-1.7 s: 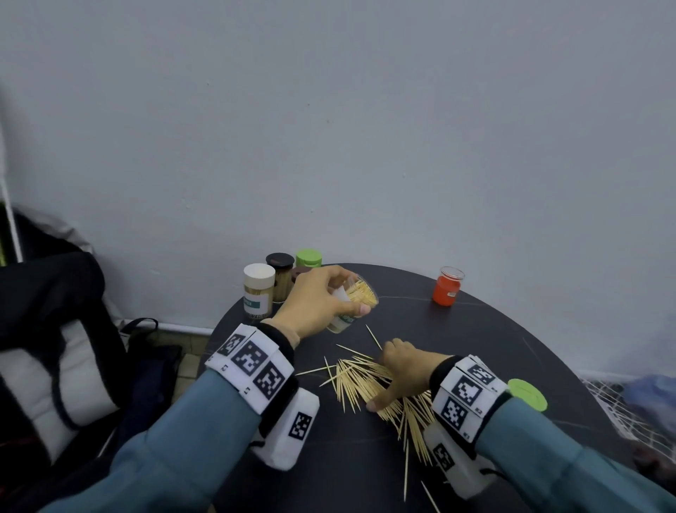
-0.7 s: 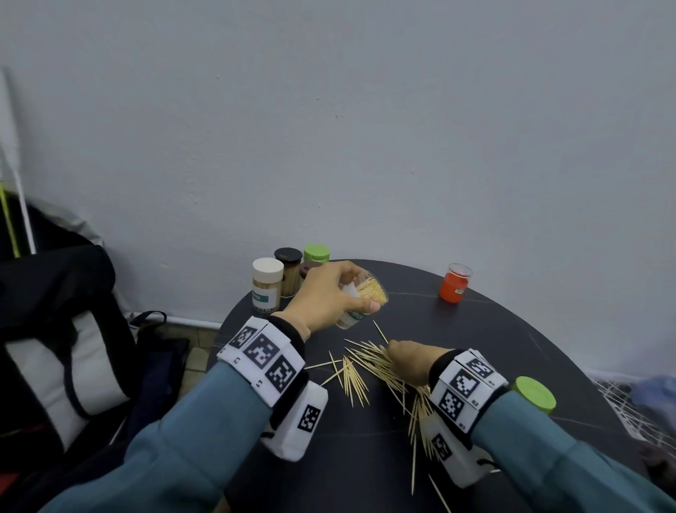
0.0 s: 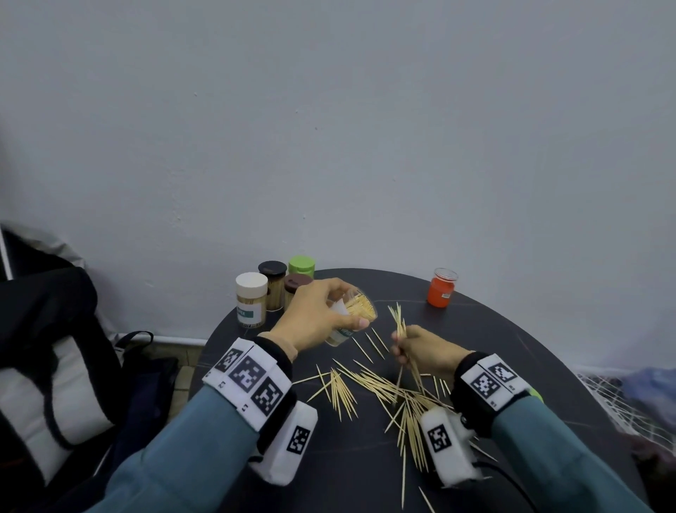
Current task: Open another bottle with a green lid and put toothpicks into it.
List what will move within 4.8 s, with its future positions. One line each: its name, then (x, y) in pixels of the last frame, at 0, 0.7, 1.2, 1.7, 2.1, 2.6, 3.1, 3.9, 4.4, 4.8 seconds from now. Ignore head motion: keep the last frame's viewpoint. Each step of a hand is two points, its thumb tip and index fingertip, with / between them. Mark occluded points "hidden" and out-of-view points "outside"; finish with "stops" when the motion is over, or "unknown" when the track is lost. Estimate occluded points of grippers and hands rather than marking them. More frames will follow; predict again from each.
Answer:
clear toothpick bottle with teal label: (350, 318) (360, 326) (361, 324) (356, 323) (359, 322) (360, 320) (358, 318) (356, 317) (363, 326) (375, 326)
bunch of toothpicks: (405, 342) (401, 263) (387, 262) (381, 278) (378, 289) (373, 291) (370, 295) hidden hidden hidden
left hand: (368, 320)/(359, 289) (379, 325)/(369, 296) (381, 320)/(371, 295) (375, 312)/(366, 288) (380, 315)/(373, 289) (377, 306)/(371, 286) (375, 305)/(368, 283) (376, 313)/(365, 286) (383, 326)/(373, 297) (394, 328)/(386, 301)
right hand: (394, 332)/(392, 336) (394, 250)/(385, 252) (381, 250)/(375, 249) (376, 275)/(357, 268) (375, 272)/(354, 276) (381, 269)/(367, 262) (381, 270)/(353, 268) (376, 295)/(372, 289) (381, 300)/(386, 288) (384, 307)/(388, 306)

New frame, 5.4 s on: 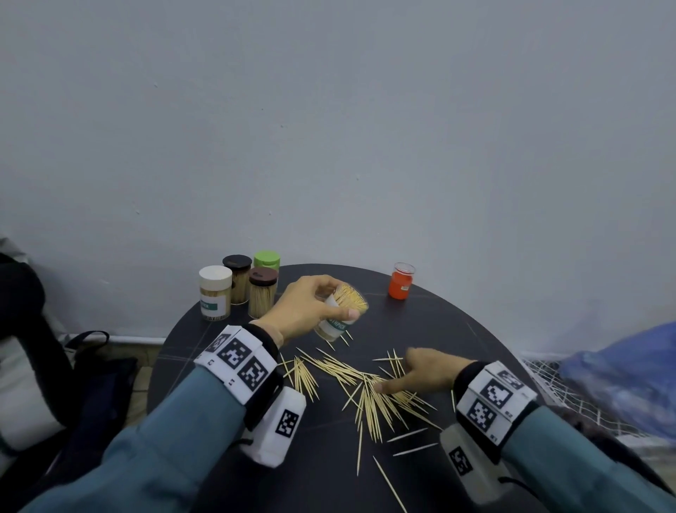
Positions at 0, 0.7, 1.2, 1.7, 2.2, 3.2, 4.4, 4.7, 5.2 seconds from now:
bunch of toothpicks: hidden (390, 398) (394, 395) (396, 360) (403, 274) (362, 302) hidden hidden hidden
right hand: (370, 386)/(402, 368) (372, 396)/(382, 375) (377, 384)/(387, 357) (383, 354)/(390, 353) (396, 259)/(400, 256) (371, 276)/(356, 290) (366, 289)/(355, 289) (354, 304)/(361, 299) (352, 292)/(353, 294)

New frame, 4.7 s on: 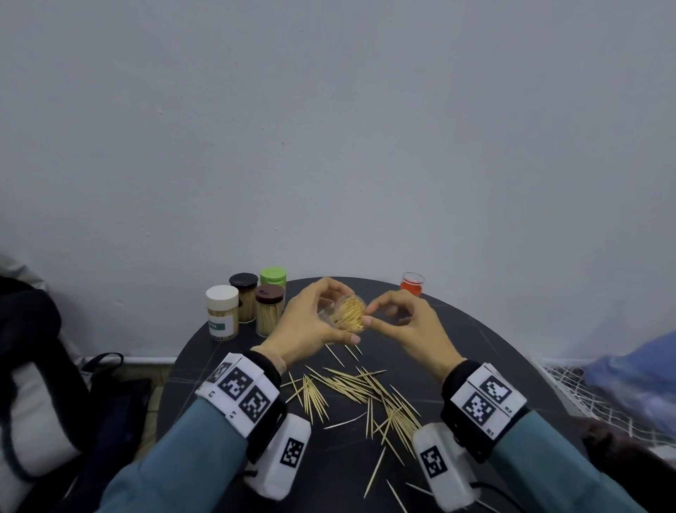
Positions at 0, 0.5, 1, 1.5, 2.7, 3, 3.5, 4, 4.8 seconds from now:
clear toothpick bottle with teal label: (343, 317) (344, 322) (359, 330) (385, 340) (312, 325) (295, 329) (284, 329) (304, 336) (256, 341)
green lid: (479, 389) (479, 389) (479, 389) (480, 389) (330, 298) (308, 302) (298, 307) (319, 311) (264, 314)
left hand: (360, 338)/(352, 293) (364, 340)/(356, 299) (378, 342)/(372, 305) (402, 352)/(401, 313) (333, 323)/(325, 290) (313, 327)/(308, 296) (303, 329)/(299, 297) (323, 334)/(313, 301) (270, 334)/(258, 306)
right hand: (360, 320)/(367, 315) (358, 308)/(358, 309) (400, 315)/(398, 314) (471, 396)/(459, 366) (324, 291)/(320, 278) (301, 298)/(301, 283) (288, 306)/(295, 293) (324, 322)/(327, 312) (417, 385)/(405, 366)

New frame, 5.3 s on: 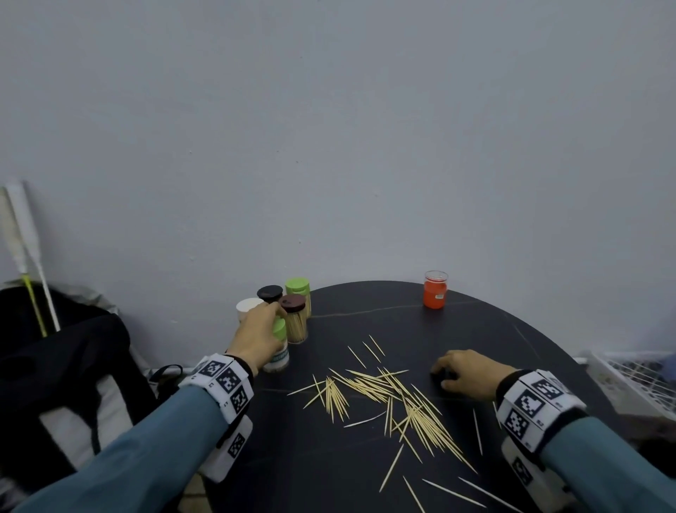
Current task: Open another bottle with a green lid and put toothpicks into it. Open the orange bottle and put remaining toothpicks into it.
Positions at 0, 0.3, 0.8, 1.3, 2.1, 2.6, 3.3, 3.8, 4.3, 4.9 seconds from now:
orange bottle: (434, 294) (434, 294) (434, 294) (436, 297) (433, 288) (411, 338) (410, 353) (409, 341) (403, 335) (401, 334)
clear plastic cap: (436, 277) (436, 277) (436, 277) (442, 277) (444, 267) (430, 323) (424, 324) (494, 356) (504, 367) (518, 382)
left hand: (280, 340)/(285, 314) (283, 330)/(294, 307) (399, 303)/(400, 285) (445, 297)/(444, 268) (445, 293)/(442, 257) (428, 347)/(420, 296) (429, 351)/(416, 327) (420, 346)/(407, 314) (416, 340)/(399, 310) (412, 338)/(394, 308)
right hand: (439, 378)/(426, 366) (440, 378)/(427, 366) (471, 359)/(462, 341) (480, 349)/(475, 337) (481, 348)/(474, 336) (429, 297)/(422, 307) (415, 326)/(408, 315) (484, 370)/(491, 342) (482, 385)/(492, 373) (437, 413)/(455, 416)

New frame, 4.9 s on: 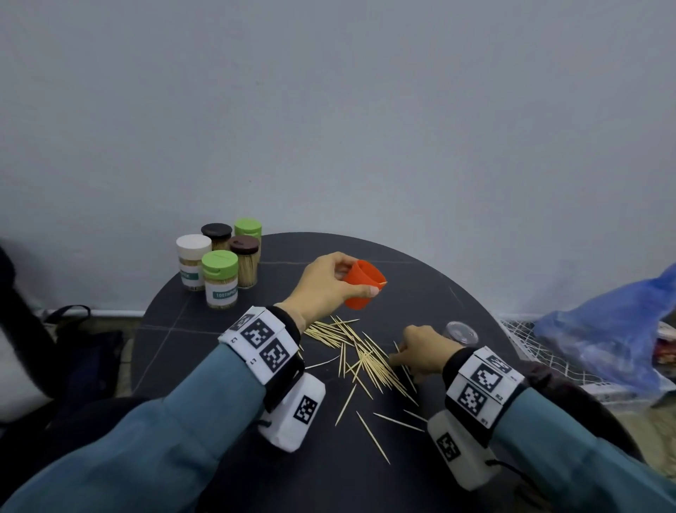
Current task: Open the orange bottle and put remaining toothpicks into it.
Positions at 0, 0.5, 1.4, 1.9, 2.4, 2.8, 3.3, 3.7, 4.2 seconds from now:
orange bottle: (363, 285) (362, 286) (359, 287) (354, 288) (354, 285) (353, 284) (315, 268) (296, 265) (298, 264)
bunch of toothpicks: hidden (376, 366) (383, 352) (394, 281) (365, 258) (355, 272) (318, 253) (300, 249) (303, 248)
left hand: (378, 289)/(360, 259) (377, 288)/(358, 259) (374, 291)/(355, 262) (369, 290)/(349, 261) (368, 287)/(349, 261) (366, 286)/(347, 259) (328, 264)/(309, 226) (311, 258)/(285, 216) (312, 256)/(303, 227)
right hand: (386, 357)/(404, 360) (362, 358)/(369, 347) (367, 343)/(374, 337) (389, 271)/(390, 271) (359, 247)/(363, 248) (358, 253)/(363, 249) (339, 286)/(344, 275) (316, 304)/(321, 291) (314, 326)/(312, 312)

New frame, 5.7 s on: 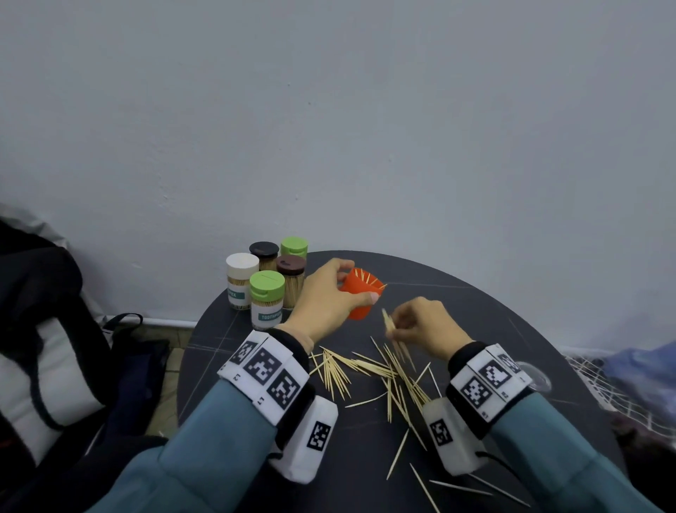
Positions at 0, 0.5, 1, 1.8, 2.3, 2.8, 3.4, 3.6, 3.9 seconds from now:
orange bottle: (361, 294) (376, 298) (369, 293) (324, 277) (335, 278) (341, 280) (345, 284) (349, 286) (361, 291)
bunch of toothpicks: (396, 336) (393, 257) (375, 278) hidden hidden hidden hidden hidden hidden
bunch of toothpicks: hidden hidden (335, 373) (331, 376) (344, 365) (347, 359) (377, 341) (393, 330) (413, 259)
left hand: (377, 292)/(354, 258) (392, 299)/(372, 269) (384, 292)/(365, 264) (338, 272)/(314, 241) (350, 274)/(324, 244) (355, 276)/(331, 245) (361, 281)/(337, 251) (364, 284)/(342, 254) (377, 291)/(356, 260)
right hand: (385, 328)/(392, 329) (386, 246)/(390, 248) (387, 248)/(377, 248) (308, 373)/(295, 361) (338, 371)/(345, 342) (350, 355)/(353, 350) (370, 342)/(375, 336) (384, 324)/(388, 324) (407, 238)/(409, 236)

